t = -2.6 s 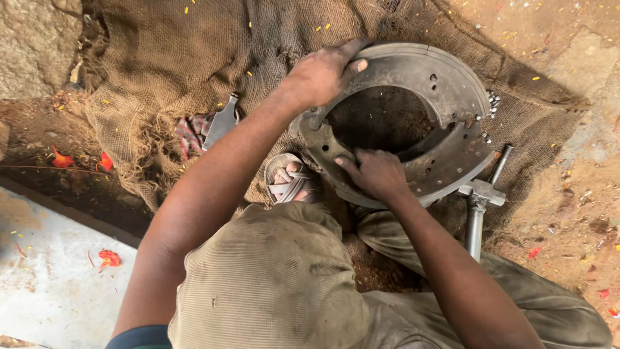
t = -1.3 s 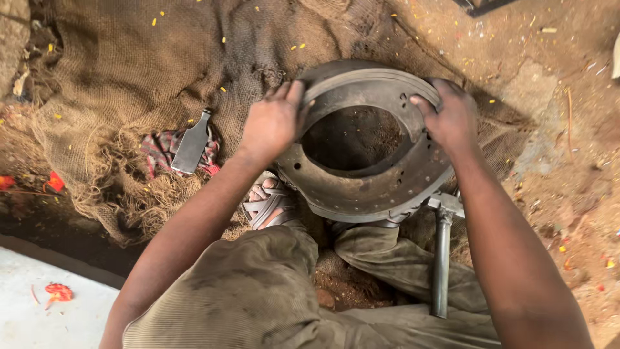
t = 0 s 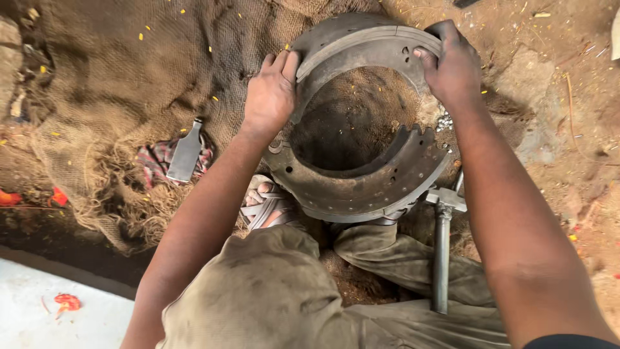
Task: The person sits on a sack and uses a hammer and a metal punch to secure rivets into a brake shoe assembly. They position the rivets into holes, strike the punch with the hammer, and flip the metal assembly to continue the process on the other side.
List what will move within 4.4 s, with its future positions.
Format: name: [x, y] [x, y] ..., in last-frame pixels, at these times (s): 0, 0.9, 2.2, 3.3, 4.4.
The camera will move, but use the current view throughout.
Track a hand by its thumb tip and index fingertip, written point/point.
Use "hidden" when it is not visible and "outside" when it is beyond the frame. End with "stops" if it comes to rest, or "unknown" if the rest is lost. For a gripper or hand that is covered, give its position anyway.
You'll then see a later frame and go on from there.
curved grey metal brake shoe: [356, 48] [449, 138] stops
curved grey metal brake shoe: [370, 194] [370, 194] [370, 194] [468, 132] [492, 135]
left hand: [301, 79]/[294, 58] outside [266, 122]/[280, 117] [296, 118]/[289, 119] [354, 166]/[357, 162]
right hand: [416, 52]/[432, 30] [425, 211]/[453, 194] [431, 196]/[447, 180] [520, 128]/[502, 126] [552, 136]/[518, 134]

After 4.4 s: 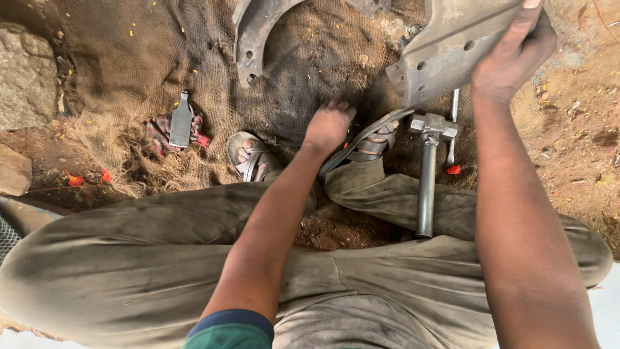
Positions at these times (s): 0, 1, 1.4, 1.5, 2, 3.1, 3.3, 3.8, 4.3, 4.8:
curved grey metal brake shoe: [465, 41] [473, 44] [467, 38] [474, 44] [435, 74] [351, 106] [347, 106] [359, 109] [352, 109] [359, 110]
left hand: [340, 120]/[345, 116] [393, 31]/[400, 21] [428, 126]/[417, 81] [436, 126]/[413, 104] [413, 148]/[406, 127] [330, 132]/[325, 121] [343, 138]/[339, 132] [355, 138]/[360, 117] [331, 146]/[333, 105] [333, 159]/[331, 112]
right hand: [535, 15]/[510, 31] [541, 23]/[511, 27] [536, 40]/[517, 43] [538, 50]/[535, 46] [486, 78]/[481, 62] [403, 102]/[371, 88] [386, 100]/[389, 114] [378, 124]/[390, 120] [357, 123]/[365, 122] [358, 126]/[367, 130]

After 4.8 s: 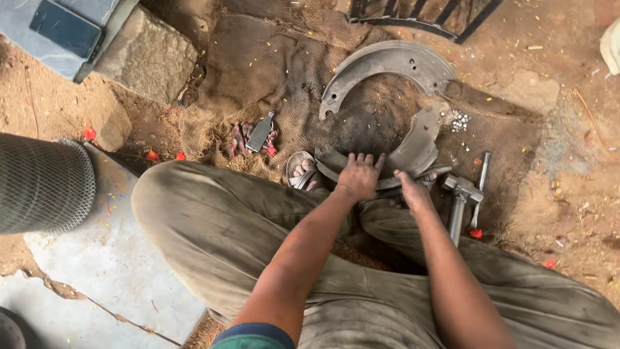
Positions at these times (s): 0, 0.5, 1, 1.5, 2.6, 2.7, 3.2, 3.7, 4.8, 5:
curved grey metal brake shoe: [380, 59] [380, 59] [380, 59] [380, 59] [380, 59] [380, 59] [376, 67] [382, 72] [370, 86] [377, 90]
curved grey metal brake shoe: [392, 168] [396, 158] [385, 168] [378, 173] [395, 169] [396, 168] [387, 177] stops
left hand: [370, 190]/[379, 153] [367, 181]/[379, 148] [325, 146]/[329, 110] [267, 174]/[272, 147] [305, 28]/[310, 13] [314, 37]/[313, 23] [363, 62]/[358, 56] [368, 66]/[368, 57] [360, 75]/[363, 68] [361, 78]/[363, 72]
right hand: [395, 171]/[398, 181] [393, 169]/[398, 176] [393, 166]/[400, 177] [384, 176]/[392, 189] [399, 172]/[397, 180] [400, 170]/[390, 177] [389, 181]/[382, 186] stops

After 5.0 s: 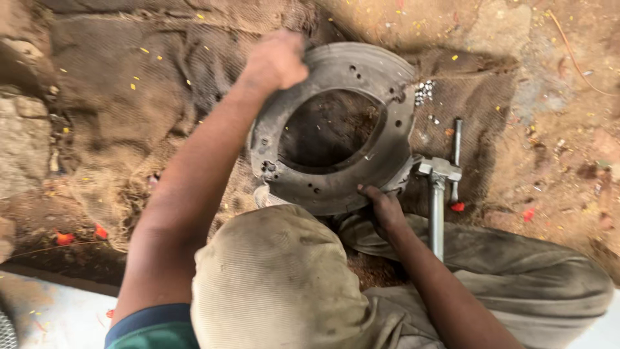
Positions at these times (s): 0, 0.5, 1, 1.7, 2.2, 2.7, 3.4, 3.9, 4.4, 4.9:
curved grey metal brake shoe: [320, 70] [320, 81] [323, 70] [321, 78] [319, 73] [319, 73] [317, 61] [308, 53] [315, 71] [314, 64]
curved grey metal brake shoe: [358, 180] [356, 174] [362, 171] [357, 171] [362, 168] [356, 174] [362, 155] [364, 152] [360, 156] [355, 156]
left hand: [297, 65]/[296, 52] [305, 88]/[290, 62] [281, 84]/[269, 79] [267, 91]/[264, 88] [257, 118]/[246, 94] [7, 175]/outside [274, 120]/[259, 125] [266, 108]/[266, 123] [273, 121]/[267, 129] [205, 87]/[214, 84]
right hand: [364, 187]/[358, 188] [367, 179]/[361, 182] [369, 180]/[363, 181] [367, 176]/[362, 176] [374, 163]/[373, 174] [310, 207]/[314, 155] [322, 195]/[318, 144] [326, 192]/[319, 144] [323, 195]/[315, 145] [314, 193]/[314, 144]

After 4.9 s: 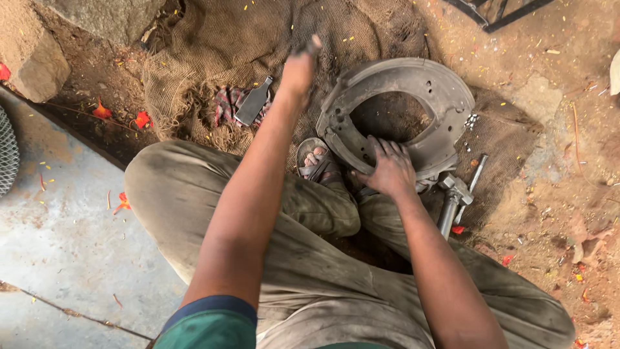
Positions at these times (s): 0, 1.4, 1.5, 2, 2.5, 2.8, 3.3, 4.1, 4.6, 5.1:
curved grey metal brake shoe: [407, 158] [402, 162] [399, 162] [417, 168] stops
steel hammer with pipe handle: [449, 207] [449, 207] [449, 207] [449, 207] [449, 207] [449, 207] [464, 213] [460, 206] [463, 209] [455, 215]
flat steel chisel punch: [254, 103] hidden hidden [263, 97] [344, 164] [358, 200] [350, 179] [345, 93] [367, 122] [372, 123]
left hand: [318, 42]/[313, 47] [267, 86]/[253, 67] [262, 84]/[251, 65] [272, 81]/[268, 66] [357, 126]/[362, 127] [374, 179]/[376, 163] [363, 166]/[363, 153] [359, 83]/[359, 82] [385, 131]/[377, 125] [378, 136]/[380, 129]
right hand: [354, 176]/[373, 134] [347, 180]/[368, 138] [345, 182]/[367, 140] [361, 160]/[374, 141] [504, 174]/[465, 162] [473, 195]/[466, 200] [450, 200]/[445, 198] [444, 199]/[442, 197] [446, 199]/[445, 198] [438, 206]/[443, 203]

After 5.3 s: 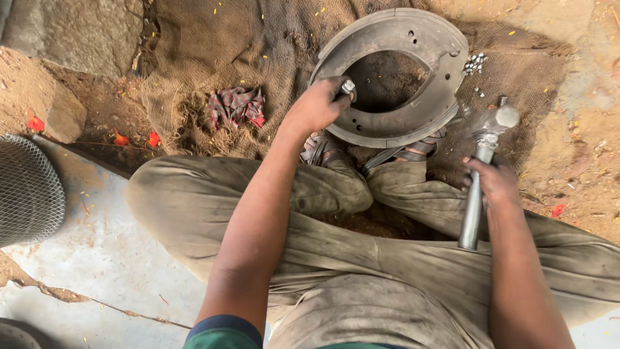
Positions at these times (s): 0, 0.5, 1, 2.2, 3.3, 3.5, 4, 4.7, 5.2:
steel hammer with pipe handle: [480, 170] [456, 147] [419, 165] [414, 164] [413, 166] [465, 149] [392, 147] [563, 228] [413, 163]
flat steel chisel punch: [344, 91] [343, 88] [342, 86] [332, 81] [347, 96] [349, 97] [341, 100] [349, 99] [354, 102]
left hand: [349, 101]/[347, 94] [347, 100]/[344, 89] [346, 98]/[345, 89] [345, 76]/[340, 81] [358, 102]/[351, 93] [359, 105]/[356, 96] [353, 112]/[356, 98] [356, 106]/[351, 95] [359, 112]/[358, 96]
right hand: [465, 163]/[472, 159] [454, 122]/[445, 127] [414, 141]/[405, 145] [410, 144]/[403, 149] [398, 159]/[400, 160] [447, 163]/[449, 154] [390, 144]/[388, 142] [465, 163]/[450, 145] [398, 154]/[394, 153]

